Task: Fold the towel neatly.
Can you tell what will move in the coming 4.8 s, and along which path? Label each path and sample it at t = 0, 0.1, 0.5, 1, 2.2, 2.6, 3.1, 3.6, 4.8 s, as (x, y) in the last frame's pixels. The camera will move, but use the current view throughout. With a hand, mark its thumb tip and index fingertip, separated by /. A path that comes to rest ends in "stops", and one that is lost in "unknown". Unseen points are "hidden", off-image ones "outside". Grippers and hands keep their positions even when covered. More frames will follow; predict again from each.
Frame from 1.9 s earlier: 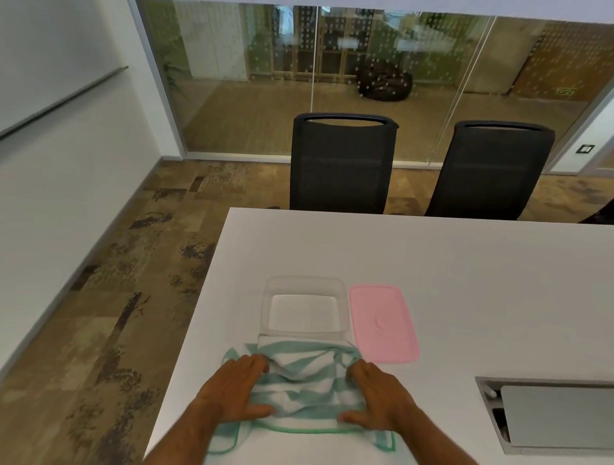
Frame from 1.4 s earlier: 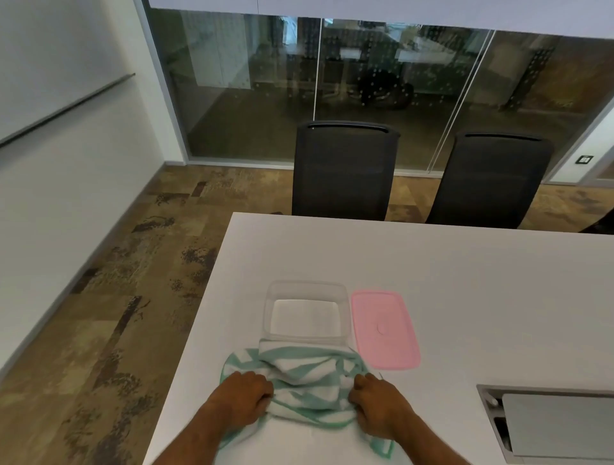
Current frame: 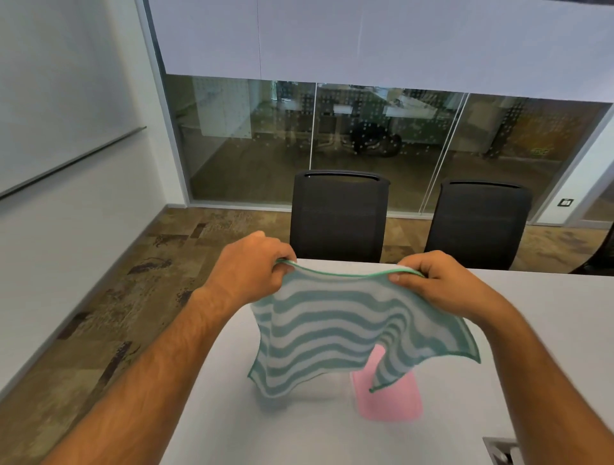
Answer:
green and white striped towel: (345, 321) (346, 318) (351, 305) (331, 283) (282, 259) (311, 283) (339, 289) (338, 299) (343, 308)
left hand: (293, 263)/(295, 258) (298, 261)/(294, 257) (307, 270)/(315, 269) (311, 239)/(326, 199) (317, 220)/(267, 170) (266, 215)/(261, 186) (269, 239)/(276, 228) (274, 240)/(269, 232) (285, 249)/(257, 200)
right hand: (388, 274)/(391, 286) (390, 266)/(393, 278) (394, 224)/(397, 251) (372, 263)/(373, 249) (309, 283)/(325, 281) (367, 256)/(370, 251) (404, 239)/(404, 239) (407, 245)/(417, 242) (406, 258)/(389, 258)

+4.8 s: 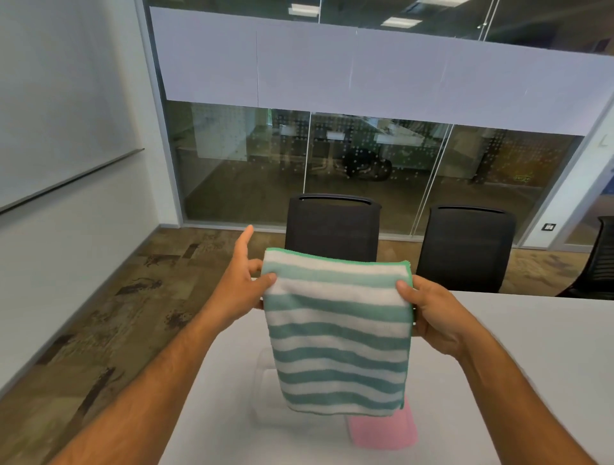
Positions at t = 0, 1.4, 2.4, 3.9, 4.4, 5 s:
green and white striped towel: (338, 331) (329, 349) (330, 343) (322, 342) (337, 351) (317, 353)
left hand: (282, 271)/(255, 224) (287, 312)/(284, 275) (277, 304)/(280, 291) (318, 286)/(328, 286) (309, 343)/(314, 287) (291, 307)/(295, 291)
right hand: (397, 281)/(381, 281) (396, 297)/(382, 301) (385, 311)/(381, 299) (361, 327)/(362, 303) (335, 300)/(343, 274) (344, 302)/(344, 296)

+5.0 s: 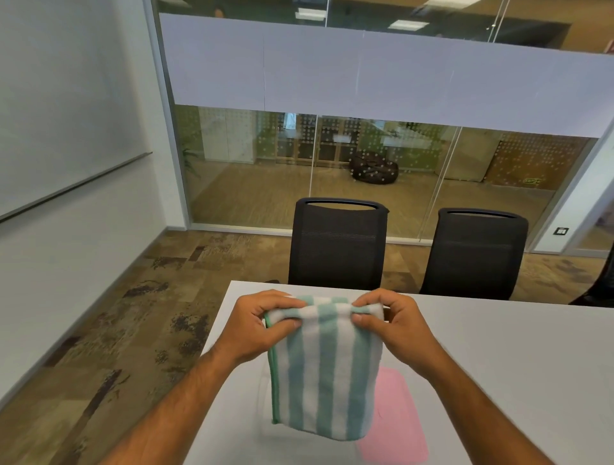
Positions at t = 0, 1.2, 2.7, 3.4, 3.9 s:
green and white striped towel: (324, 366) (321, 340) (335, 354) (330, 352) (326, 371)
left hand: (298, 317)/(302, 301) (292, 282)/(276, 267) (290, 329)/(308, 324) (302, 329)/(304, 299) (304, 369)/(290, 329)
right hand: (353, 313)/(352, 307) (340, 358)/(337, 327) (363, 332)/(354, 326) (361, 352)/(357, 324) (355, 366)/(349, 357)

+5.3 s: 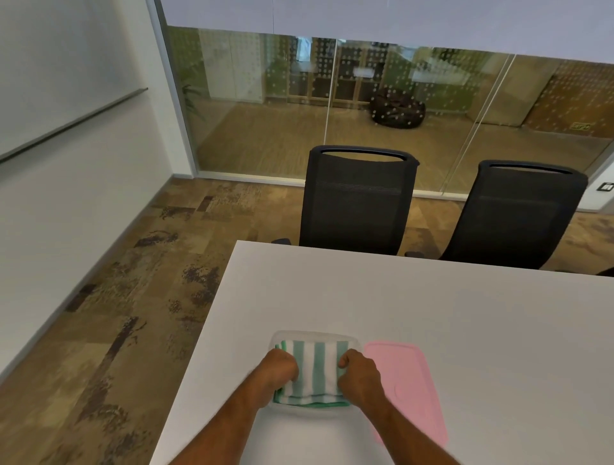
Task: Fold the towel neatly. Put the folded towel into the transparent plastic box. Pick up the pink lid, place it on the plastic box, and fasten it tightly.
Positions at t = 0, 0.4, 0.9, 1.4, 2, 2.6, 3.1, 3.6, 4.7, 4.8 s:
green and white striped towel: (315, 372) (314, 375) (314, 377) (324, 390) (324, 390) (324, 390) (324, 390) (324, 390) hidden hidden
pink plastic lid: (405, 389) (405, 389) (405, 389) (405, 389) (396, 389) (415, 366) (373, 352) (345, 358) (320, 369) (318, 368)
left hand: (293, 376)/(293, 367) (310, 371)/(300, 371) (337, 354)/(319, 334) (419, 393)/(391, 367) (430, 441)/(388, 412) (438, 413)/(395, 388) (338, 326)/(376, 333) (339, 371)/(321, 340) (290, 366)/(272, 352) (290, 364)/(271, 349)
right hand: (347, 378)/(340, 365) (337, 381)/(338, 374) (367, 355)/(364, 342) (440, 419)/(446, 405) (431, 434)/(433, 427) (473, 418)/(480, 399) (447, 417)/(438, 398) (406, 403)/(417, 369) (363, 380)/(359, 381) (364, 381)/(357, 383)

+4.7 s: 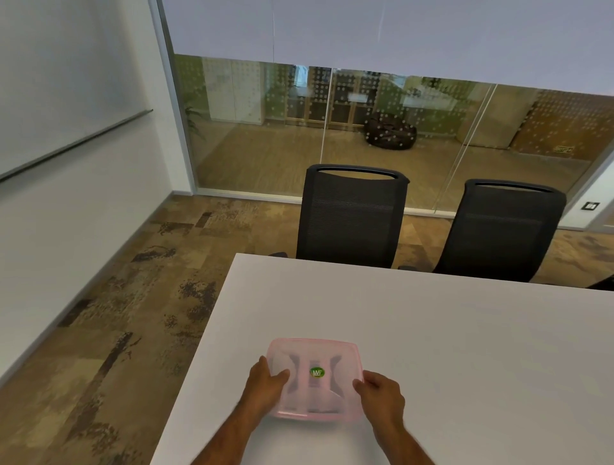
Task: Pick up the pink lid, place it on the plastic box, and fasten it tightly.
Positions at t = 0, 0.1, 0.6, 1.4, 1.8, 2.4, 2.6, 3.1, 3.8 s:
left hand: (287, 370)/(269, 358) (287, 368)/(269, 355) (276, 365)/(269, 356) (271, 369)/(266, 363) (278, 370)/(270, 332) (275, 347)/(268, 342) (274, 335)/(270, 351) (271, 339)/(266, 353) (276, 398)/(266, 378)
right hand: (358, 384)/(353, 385) (358, 384)/(352, 386) (357, 384)/(359, 376) (356, 387)/(358, 389) (357, 384)/(356, 384) (357, 385)/(356, 384) (356, 385)/(355, 383) (358, 387)/(356, 385) (353, 404)/(359, 391)

